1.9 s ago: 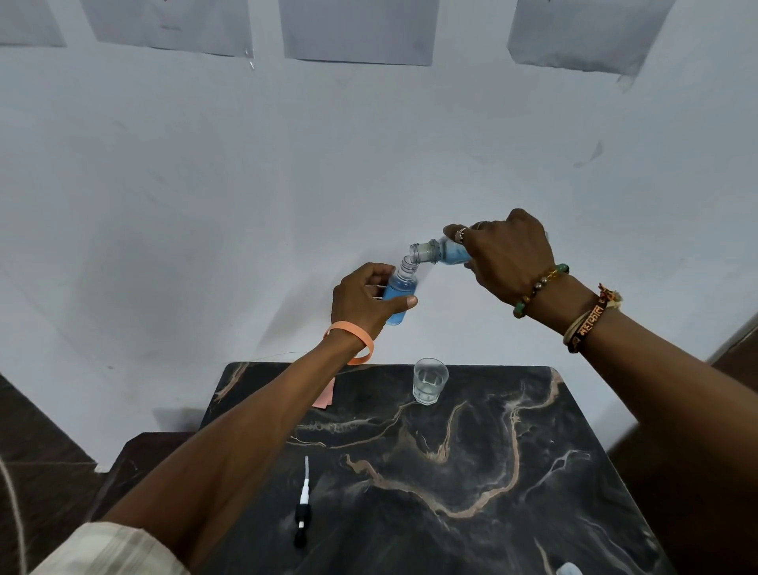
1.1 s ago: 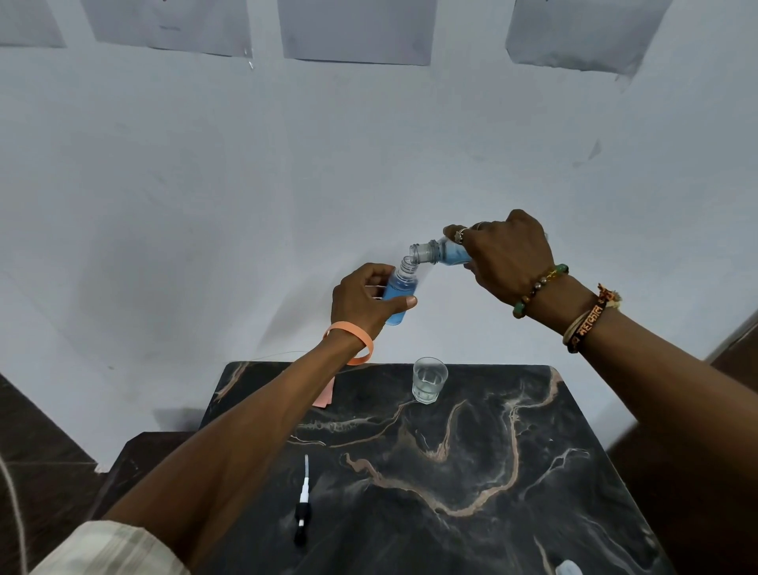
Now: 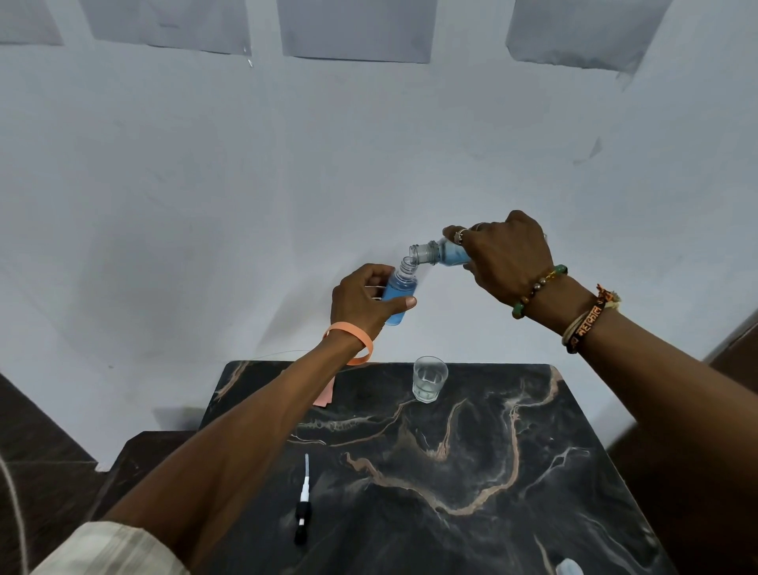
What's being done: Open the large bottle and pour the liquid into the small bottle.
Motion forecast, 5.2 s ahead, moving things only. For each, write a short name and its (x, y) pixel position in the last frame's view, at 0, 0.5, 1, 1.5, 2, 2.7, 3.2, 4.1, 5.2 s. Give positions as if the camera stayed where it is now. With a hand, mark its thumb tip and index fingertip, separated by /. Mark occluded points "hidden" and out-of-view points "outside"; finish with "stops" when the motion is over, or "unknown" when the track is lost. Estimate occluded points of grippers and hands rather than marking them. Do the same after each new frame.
large clear mouthwash bottle with blue label: (455, 253) (454, 253) (454, 252) (453, 253) (452, 253) (454, 254) (454, 255) (446, 283) (371, 449)
small clear plastic bottle: (400, 290) (399, 290) (399, 290) (398, 292) (399, 292) (400, 293) (400, 293) (395, 293) (342, 458)
left hand: (411, 294)/(390, 274) (410, 294)/(389, 274) (411, 295)/(390, 275) (409, 295)/(389, 275) (410, 296)/(389, 275) (410, 296)/(389, 276) (411, 296)/(390, 277) (408, 299)/(385, 277) (353, 478)/(339, 447)
right hand: (471, 251)/(448, 224) (470, 249)/(448, 225) (470, 251)/(448, 224) (469, 251)/(447, 227) (469, 253)/(447, 228) (473, 251)/(449, 227) (471, 252)/(449, 228) (436, 296)/(447, 260) (356, 466)/(373, 443)

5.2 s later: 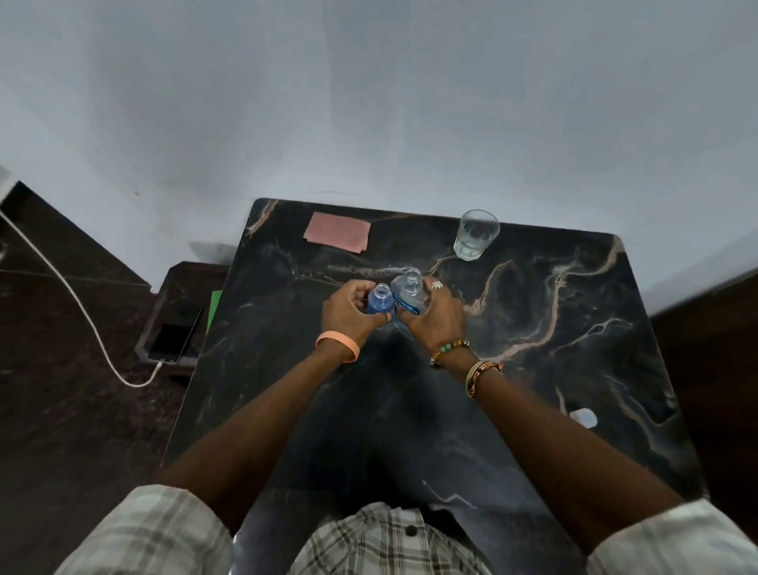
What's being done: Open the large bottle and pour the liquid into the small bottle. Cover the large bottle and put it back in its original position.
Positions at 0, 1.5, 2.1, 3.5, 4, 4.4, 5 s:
large clear mouthwash bottle with blue label: (410, 296) (483, 280) (568, 305) (570, 330) stops
small clear plastic bottle: (380, 301) (371, 336) stops
translucent white bottle cap: (584, 417) (584, 417) hidden (595, 417) (590, 391) (630, 297) (598, 305)
left hand: (390, 320)/(377, 291) (403, 287)/(386, 235) (536, 332)/(550, 302) (557, 417)/(570, 405) (546, 394)/(572, 388) (578, 302)/(606, 291) (552, 313)/(579, 298)
right hand: (394, 310)/(413, 291) (466, 291)/(485, 276) (548, 313)/(569, 303) (584, 425)/(597, 409) (574, 397)/(589, 383) (611, 307)/(630, 284) (587, 313)/(597, 287)

